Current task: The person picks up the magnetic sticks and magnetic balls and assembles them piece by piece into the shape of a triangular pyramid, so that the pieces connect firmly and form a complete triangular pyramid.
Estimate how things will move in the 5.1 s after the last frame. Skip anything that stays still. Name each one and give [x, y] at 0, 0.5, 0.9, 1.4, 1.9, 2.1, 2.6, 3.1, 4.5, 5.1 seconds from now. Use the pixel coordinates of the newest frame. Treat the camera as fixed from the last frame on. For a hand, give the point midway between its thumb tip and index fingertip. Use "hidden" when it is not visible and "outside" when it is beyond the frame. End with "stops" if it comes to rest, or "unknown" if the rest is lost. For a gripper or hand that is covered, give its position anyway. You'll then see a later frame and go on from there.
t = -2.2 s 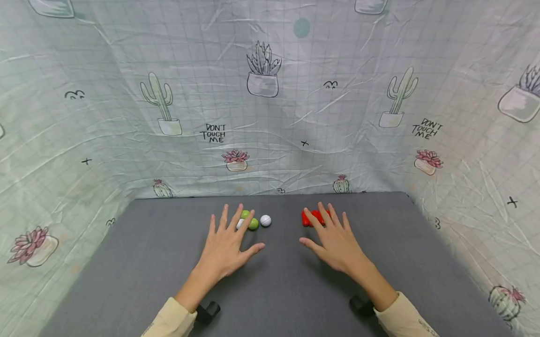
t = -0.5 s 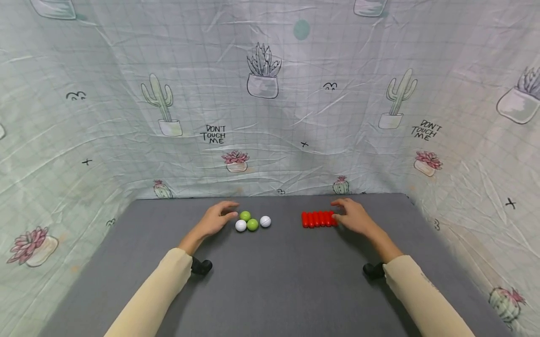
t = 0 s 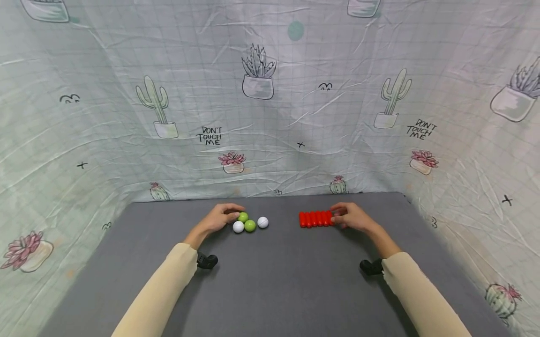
green magnetic ball: [243, 217] [244, 218] [243, 216] [230, 216] [222, 228] [220, 235] [228, 250] [239, 259] [248, 263] [248, 264]
red magnetic stick: [332, 218] [331, 218] [333, 218] [333, 218] [334, 220] [335, 223] [329, 237] [318, 243] [286, 257] [284, 260]
left hand: [239, 212] [242, 214] [241, 212] [228, 212] [221, 225] [220, 232] [227, 248] [240, 259] [249, 264] [249, 265]
right hand: [329, 215] [329, 216] [331, 216] [331, 214] [332, 217] [333, 220] [326, 233] [317, 241] [285, 260] [283, 262]

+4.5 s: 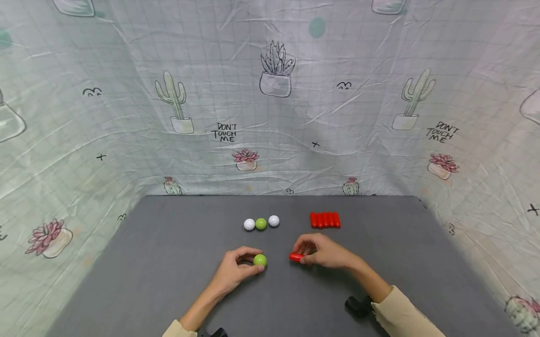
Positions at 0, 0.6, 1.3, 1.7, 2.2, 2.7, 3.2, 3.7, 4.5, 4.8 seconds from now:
red magnetic stick: [298, 257] [295, 260] [288, 260] [282, 263] [280, 265] stops
right hand: [297, 260] [295, 262] [288, 262] [282, 265] [280, 268] [281, 269] [280, 269] [280, 269] [275, 231] [267, 220]

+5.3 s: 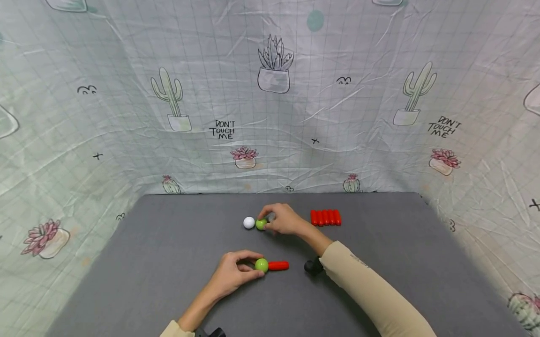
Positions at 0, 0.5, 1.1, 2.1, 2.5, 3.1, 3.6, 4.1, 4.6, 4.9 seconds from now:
green magnetic ball: [262, 224] [263, 228] [267, 231] [293, 252] [294, 261] [295, 266] stops
right hand: [259, 225] [259, 229] [263, 232] [290, 254] [292, 263] [293, 267] [293, 266] [293, 265] [302, 252] [317, 232]

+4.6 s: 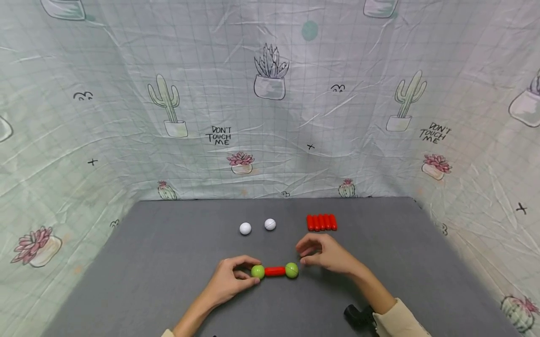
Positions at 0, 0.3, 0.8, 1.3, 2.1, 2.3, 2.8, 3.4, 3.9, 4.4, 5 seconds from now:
red magnetic stick: [333, 223] [333, 223] [333, 223] [333, 222] [335, 222] [336, 222] [334, 221] [313, 225] [293, 236] [284, 245] [281, 251]
right hand: [298, 256] [313, 236] [334, 217] [331, 219] [334, 221] [334, 219] [331, 218] [311, 223] [289, 234] [281, 244] [278, 249]

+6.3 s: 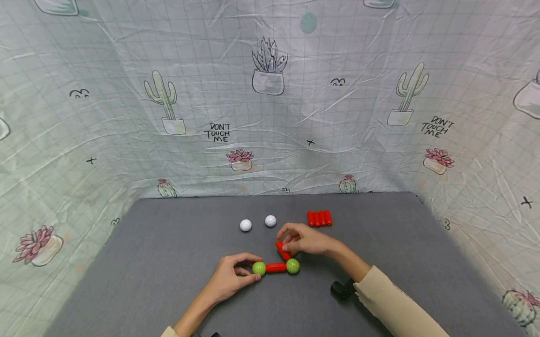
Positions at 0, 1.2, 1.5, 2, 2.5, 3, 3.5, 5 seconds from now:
white magnetic ball: [270, 221] [271, 221] [274, 223] [273, 223] [272, 230] [272, 235] stops
right hand: [279, 244] [267, 220] [270, 224] [270, 223] [268, 228] [268, 233] stops

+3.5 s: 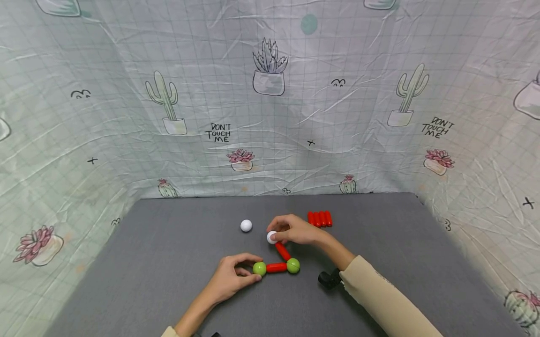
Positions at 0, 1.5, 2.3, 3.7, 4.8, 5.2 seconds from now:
right hand: [269, 235] [271, 234] [272, 238] [308, 212] [328, 215] [328, 214]

